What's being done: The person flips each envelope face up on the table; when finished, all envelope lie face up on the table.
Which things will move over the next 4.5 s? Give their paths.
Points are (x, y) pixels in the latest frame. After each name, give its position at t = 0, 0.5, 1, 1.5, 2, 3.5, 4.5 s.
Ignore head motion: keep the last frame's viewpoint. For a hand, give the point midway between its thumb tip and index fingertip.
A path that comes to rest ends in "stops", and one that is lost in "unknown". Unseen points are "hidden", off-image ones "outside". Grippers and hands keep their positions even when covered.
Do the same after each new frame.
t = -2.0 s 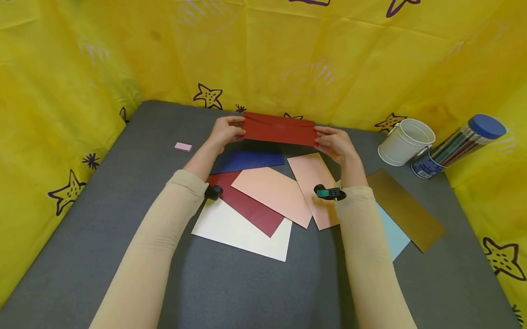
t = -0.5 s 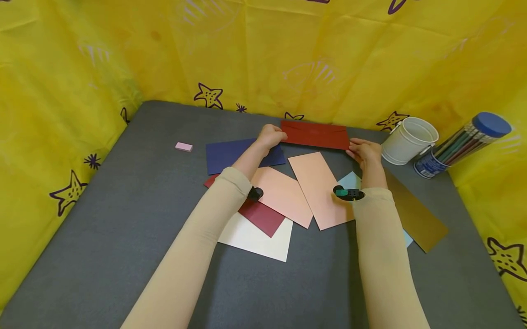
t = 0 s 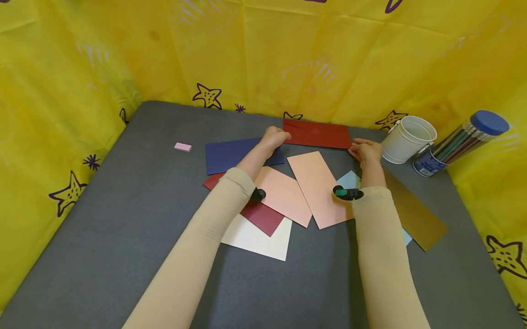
pink envelope: (320, 189) (320, 189) (320, 189) (320, 189) (321, 189) (324, 186) (321, 167)
left hand: (284, 138) (286, 137) (289, 128) (290, 144) (298, 157) (297, 163) (291, 139)
right hand: (352, 142) (353, 141) (353, 138) (346, 144) (335, 167) (329, 172) (335, 154)

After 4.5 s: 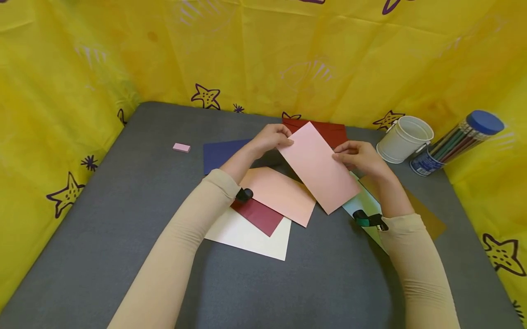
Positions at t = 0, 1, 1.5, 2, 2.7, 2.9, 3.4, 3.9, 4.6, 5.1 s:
pink envelope: (319, 167) (317, 140) (321, 139) (320, 140) (321, 139) (321, 137) (321, 139) (319, 142) stops
left hand: (290, 139) (277, 129) (280, 130) (281, 130) (282, 130) (281, 130) (283, 136) (282, 137) (283, 140) (285, 144)
right hand: (334, 154) (356, 154) (360, 150) (362, 146) (359, 143) (357, 142) (356, 145) (353, 149) stops

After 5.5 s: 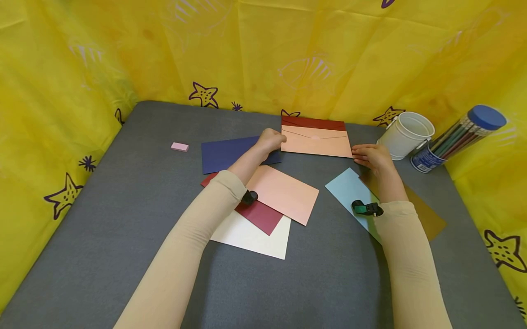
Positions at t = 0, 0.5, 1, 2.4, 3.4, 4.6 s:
navy blue envelope: (240, 153) (240, 153) (240, 153) (241, 153) (240, 145) (292, 126)
left hand: (282, 139) (278, 133) (243, 127) (196, 144) (198, 141) (248, 126)
right hand: (351, 148) (348, 146) (317, 146) (278, 157) (280, 152) (329, 138)

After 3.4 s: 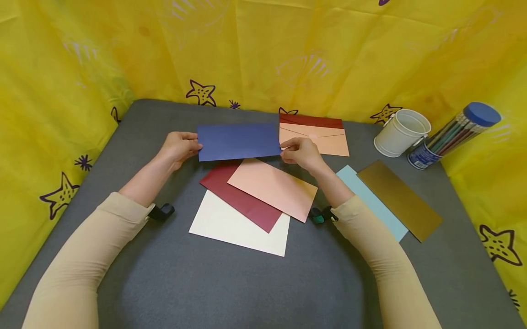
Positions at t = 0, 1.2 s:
navy blue envelope: (239, 143) (290, 124)
left hand: (196, 140) (246, 124)
right hand: (278, 150) (327, 136)

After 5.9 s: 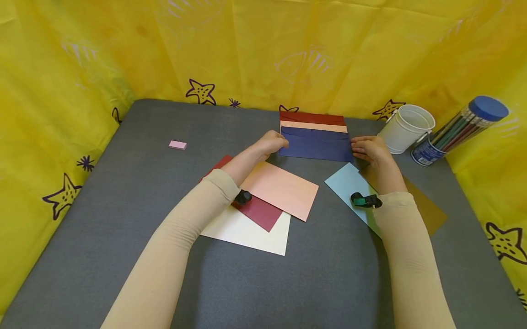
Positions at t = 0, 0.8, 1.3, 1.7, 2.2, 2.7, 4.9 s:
left hand: (285, 143) (305, 140) (341, 161) (348, 172) (343, 174) (342, 176) (328, 171)
right hand: (351, 141) (360, 143) (374, 151) (381, 160) (375, 191) (407, 223) (355, 177)

